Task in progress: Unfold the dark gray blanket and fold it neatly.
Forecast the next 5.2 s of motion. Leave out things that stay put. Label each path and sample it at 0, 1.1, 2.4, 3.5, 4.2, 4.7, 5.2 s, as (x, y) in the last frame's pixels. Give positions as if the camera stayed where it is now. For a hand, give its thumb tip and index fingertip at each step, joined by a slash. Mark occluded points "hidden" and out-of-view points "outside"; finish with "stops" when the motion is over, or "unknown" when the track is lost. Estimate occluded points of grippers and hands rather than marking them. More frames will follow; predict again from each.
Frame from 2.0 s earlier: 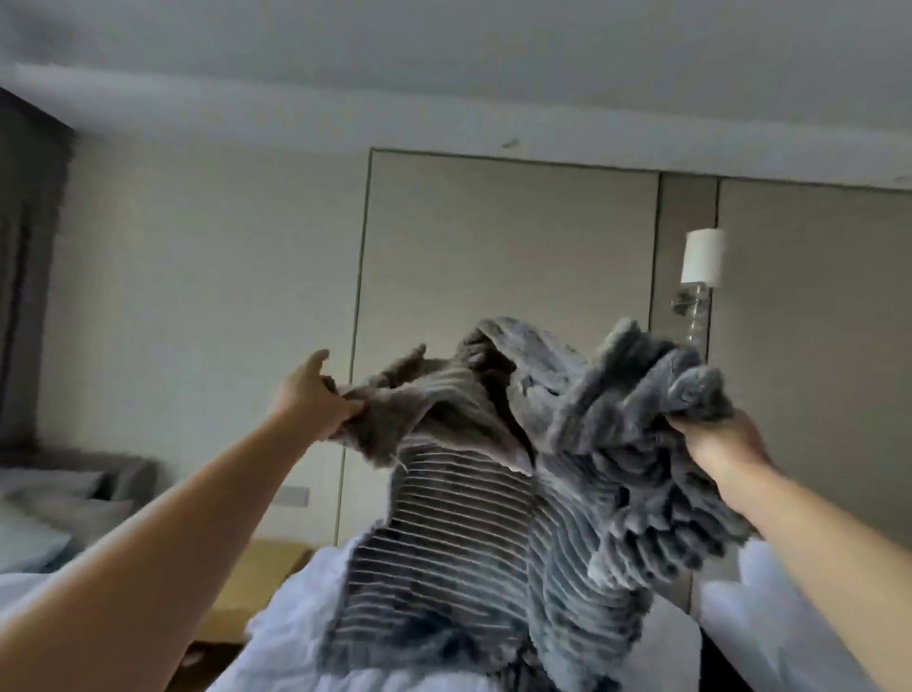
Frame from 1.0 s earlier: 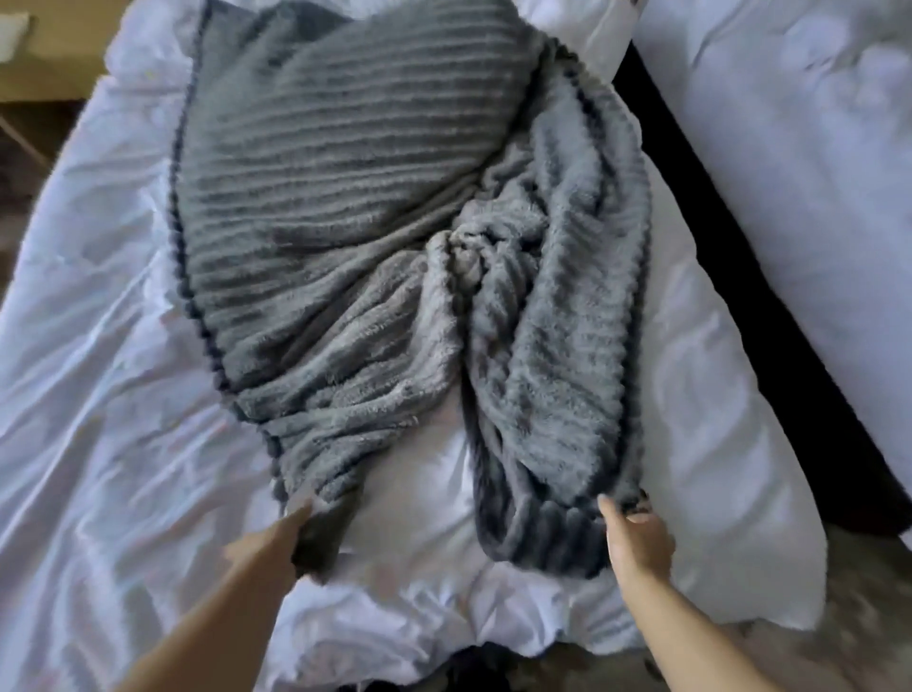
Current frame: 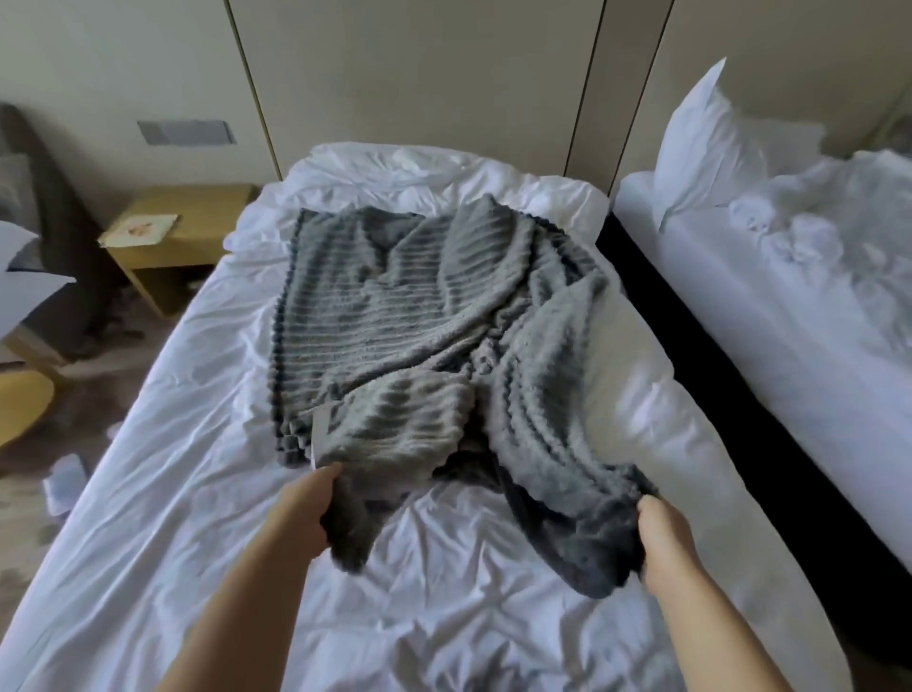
dark gray ribbed blanket: (449, 364) (423, 319) (442, 318) (399, 354) (403, 344) (387, 345) (400, 358)
left hand: (351, 465)/(354, 479) (438, 368)/(457, 360) (529, 358)/(525, 381) (146, 359)/(134, 345) (389, 354)/(365, 376) (321, 368)/(316, 397) (374, 400)/(362, 427)
right hand: (628, 503)/(611, 499) (549, 390)/(549, 375) (506, 364)/(521, 371) (562, 341)/(558, 331) (488, 405)/(500, 398) (497, 396)/(511, 415) (498, 425)/(491, 425)

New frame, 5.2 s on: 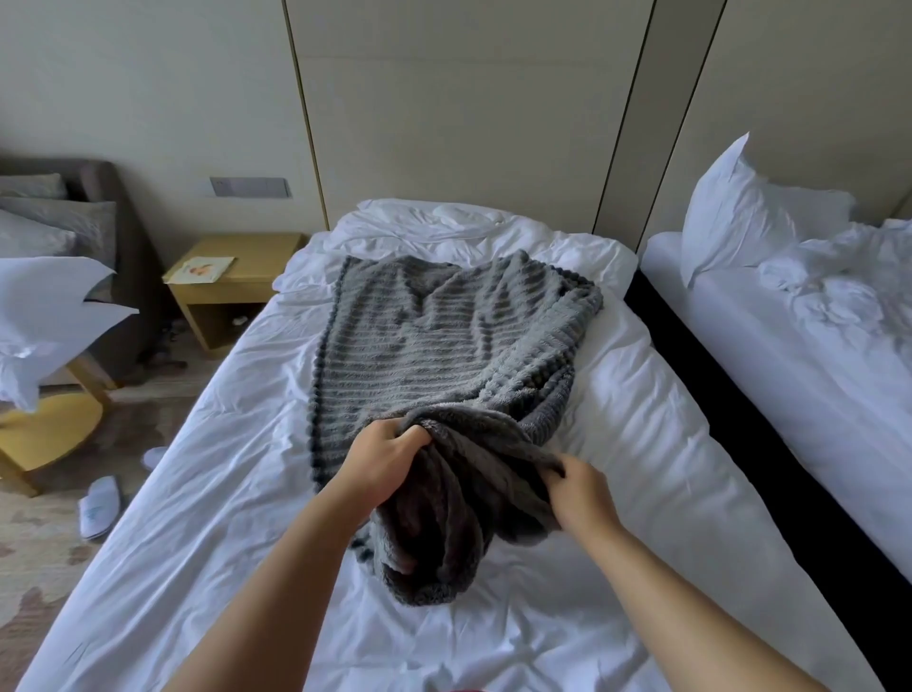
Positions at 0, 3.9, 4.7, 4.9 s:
dark gray ribbed blanket: (449, 392) outside (436, 532) (430, 529)
left hand: (425, 430)/(414, 454) outside outside/(349, 684) (382, 654)/(362, 660)
right hand: (539, 464)/(532, 464) outside (437, 621)/(423, 623) (415, 573)/(430, 577)

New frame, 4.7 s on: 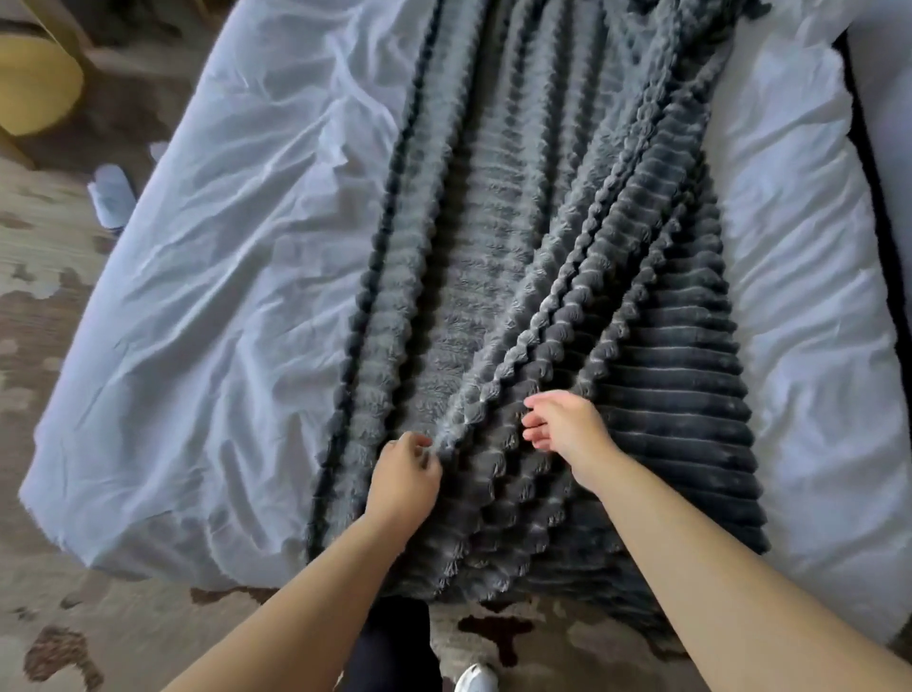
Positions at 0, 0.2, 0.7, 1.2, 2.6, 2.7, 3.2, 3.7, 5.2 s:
dark gray ribbed blanket: (549, 314) (533, 308) (505, 207) (531, 242) (608, 261) (592, 281) (577, 264) (552, 219) (582, 151)
left hand: (430, 451)/(425, 440) (463, 422)/(436, 420) (403, 338)/(397, 338) (374, 332)/(363, 334) (377, 325)/(353, 342) (365, 404)/(346, 407) (403, 396)/(404, 383) (540, 351)/(540, 325) (440, 77)/(431, 106)
right hand: (538, 410)/(523, 409) (506, 352)/(520, 359) (406, 231)/(391, 192) (542, 301)/(520, 296) (808, 402)/(777, 401) (791, 469)/(785, 487) (688, 378)/(699, 387) (552, 246)/(566, 255) (746, 122)/(734, 149)

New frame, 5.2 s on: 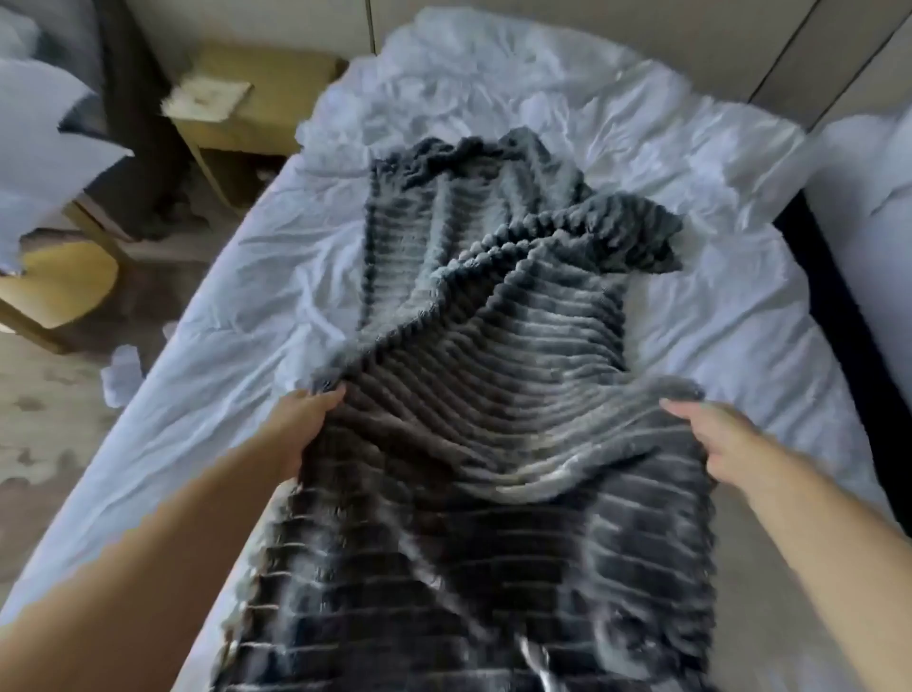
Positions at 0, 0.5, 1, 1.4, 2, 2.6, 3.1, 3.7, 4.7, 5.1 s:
dark gray ribbed blanket: (492, 435) (518, 513) (498, 585) (494, 503) (464, 398) (494, 404) (483, 428) (588, 574) outside outside
left hand: (349, 387)/(348, 402) (315, 556)/(314, 548) (308, 678)/(303, 681) (396, 531)/(387, 515) (430, 501)/(428, 499) (424, 338)/(420, 333) (433, 331)/(439, 346) (613, 376)/(621, 373) (434, 312)/(586, 368) (759, 387)/(855, 420)
right hand: (650, 401)/(649, 412) (772, 665)/(763, 603) outside/(700, 691) (577, 518)/(574, 526) (514, 362)/(515, 361) (471, 385)/(495, 367) (485, 433)/(491, 420) (672, 483)/(641, 428) outside (829, 474)/(839, 513)

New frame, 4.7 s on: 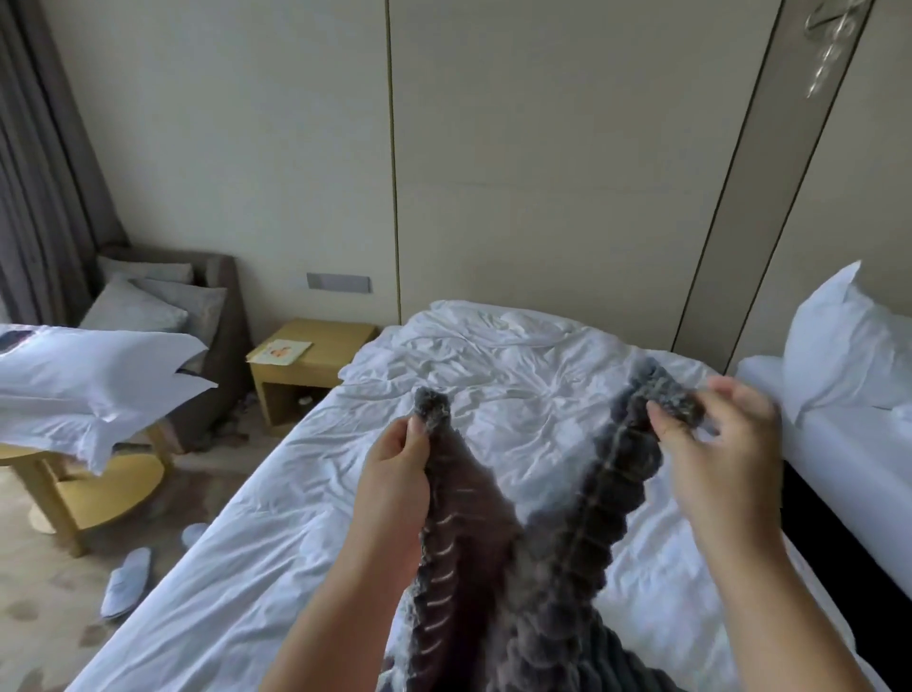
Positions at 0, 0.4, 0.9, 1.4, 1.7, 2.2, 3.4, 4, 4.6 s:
dark gray ribbed blanket: (527, 585) (529, 584) (508, 531) (422, 370) (440, 321) (446, 340) (378, 428) (412, 673) (558, 321)
left hand: (418, 407)/(453, 413) (506, 424)/(535, 434) (500, 403)/(516, 418) (370, 128)/(383, 124) (287, 33)/(300, 56) (425, 214)/(438, 199) (315, 215)/(341, 196) (317, 525)/(296, 523) (306, 161)/(284, 169)
right hand: (651, 405)/(661, 395) (515, 439)/(528, 456) (504, 450)/(482, 419) (498, 418)/(465, 407) (499, 230)/(510, 231) (486, 208)/(479, 202) (568, 513)/(567, 529) (551, 657)/(566, 679) (885, 7)/(883, 22)

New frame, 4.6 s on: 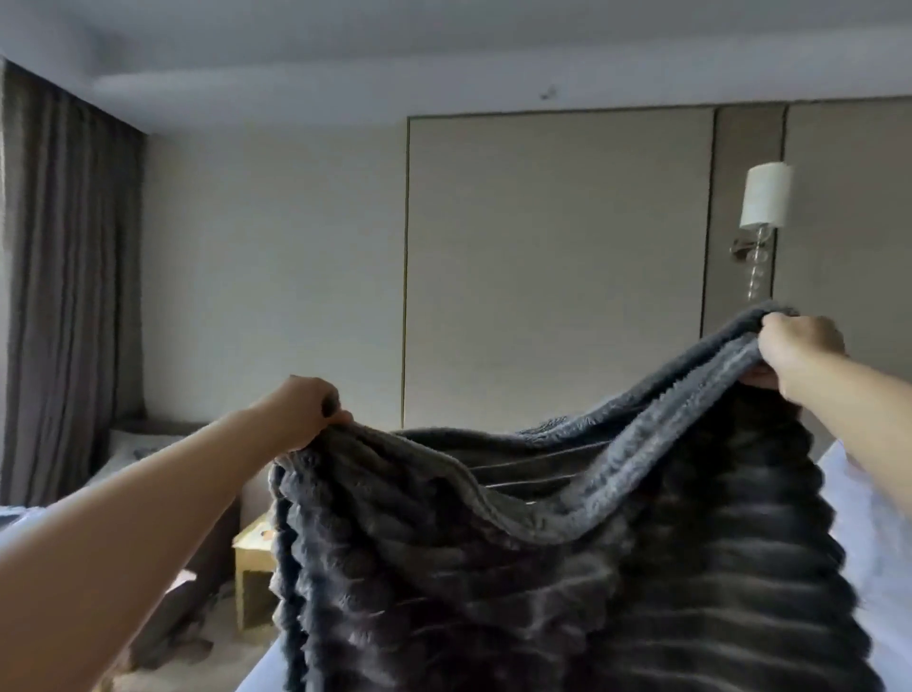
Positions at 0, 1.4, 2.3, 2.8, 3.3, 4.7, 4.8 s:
dark gray ribbed blanket: (570, 556) outside (561, 627) outside outside outside outside
left hand: (351, 411)/(332, 416) outside (436, 483)/(452, 504) outside outside outside outside
right hand: (768, 322)/(771, 325) outside (619, 481)/(642, 486) outside outside outside outside

